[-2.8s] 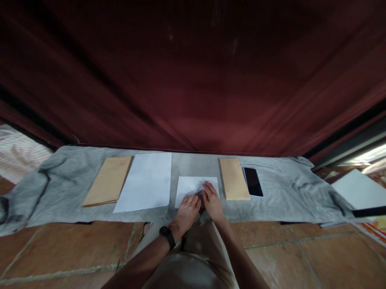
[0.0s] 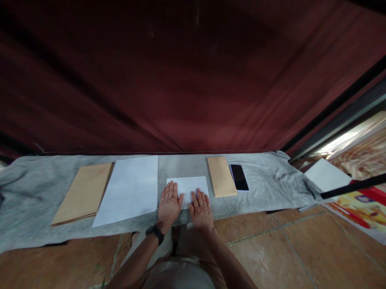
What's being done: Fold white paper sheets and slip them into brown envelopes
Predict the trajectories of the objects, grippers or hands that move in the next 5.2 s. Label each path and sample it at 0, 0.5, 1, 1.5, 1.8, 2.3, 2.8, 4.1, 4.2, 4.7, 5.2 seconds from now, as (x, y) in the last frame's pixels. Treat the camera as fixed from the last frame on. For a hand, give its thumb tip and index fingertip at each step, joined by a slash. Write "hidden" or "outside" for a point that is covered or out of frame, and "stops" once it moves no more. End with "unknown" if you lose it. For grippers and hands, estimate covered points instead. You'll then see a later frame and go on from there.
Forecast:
folded white paper sheet: (188, 192) (187, 192) (187, 192) (188, 183) (188, 185) (189, 186) (188, 185) (188, 185) (188, 184) stops
left hand: (182, 195)/(176, 184) (191, 210)/(193, 198) (179, 209)/(189, 201) (180, 204)/(180, 192) (184, 211)/(186, 199) (185, 209)/(187, 200) (182, 209)/(187, 200) (175, 198)/(176, 198) (175, 195)/(174, 200) (175, 186)/(175, 190) (176, 183)/(175, 185)
right hand: (191, 204)/(192, 193) (200, 182)/(197, 177) (199, 178)/(197, 180) (200, 185)/(200, 188) (201, 189)/(201, 188) (202, 192)/(201, 186) (189, 186)/(188, 178) (203, 198)/(200, 199) (203, 195)/(201, 199) (202, 188)/(201, 189) (201, 184)/(202, 183)

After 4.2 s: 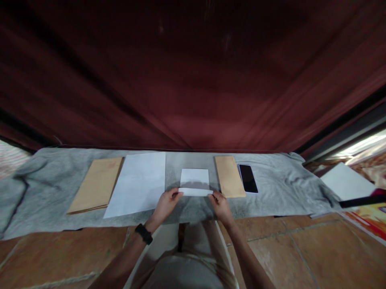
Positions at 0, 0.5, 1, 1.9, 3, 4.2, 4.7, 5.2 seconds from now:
left hand: (182, 193)/(181, 197) (182, 184)/(182, 188) (183, 180)/(181, 183) (183, 174)/(181, 177) (194, 189)/(194, 179) stops
right hand: (210, 195)/(208, 199) (209, 187)/(207, 188) (208, 183)/(209, 182) (207, 179)/(209, 177) (199, 185)/(200, 176) stops

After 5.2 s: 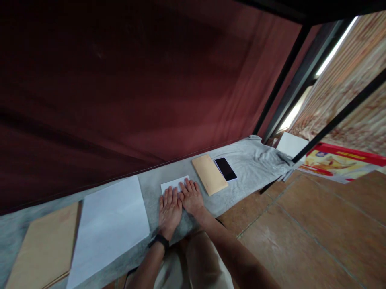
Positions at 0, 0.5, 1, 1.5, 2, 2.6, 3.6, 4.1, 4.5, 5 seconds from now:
folded white paper sheet: (177, 191) (176, 190) (175, 190) (175, 190) (176, 189) (177, 189) (177, 182) (174, 185) (179, 191) (177, 193)
left hand: (177, 200)/(175, 189) (176, 201)/(168, 192) (171, 201)/(168, 192) (173, 202)/(177, 193) (174, 202)/(178, 192) (176, 194)/(170, 184) (176, 189)/(177, 178) (170, 188)/(169, 187) unknown
right hand: (180, 193)/(180, 183) (182, 192)/(183, 183) (179, 193)/(178, 184) (184, 189)/(183, 181) (181, 189)/(179, 183) (183, 189)/(184, 179) (183, 172)/(183, 178) (185, 185)/(185, 186) (190, 186)/(187, 186) (178, 194)/(175, 186)

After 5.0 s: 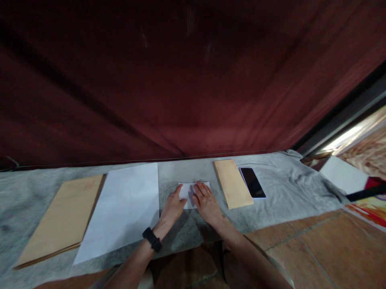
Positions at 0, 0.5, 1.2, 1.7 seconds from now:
left hand: (184, 199)/(183, 185) (198, 199)/(197, 187) (199, 202)/(191, 187) (192, 202)/(193, 188)
right hand: (195, 196)/(194, 186) (196, 201)/(194, 187) (206, 198)/(208, 187) (198, 201)/(199, 189)

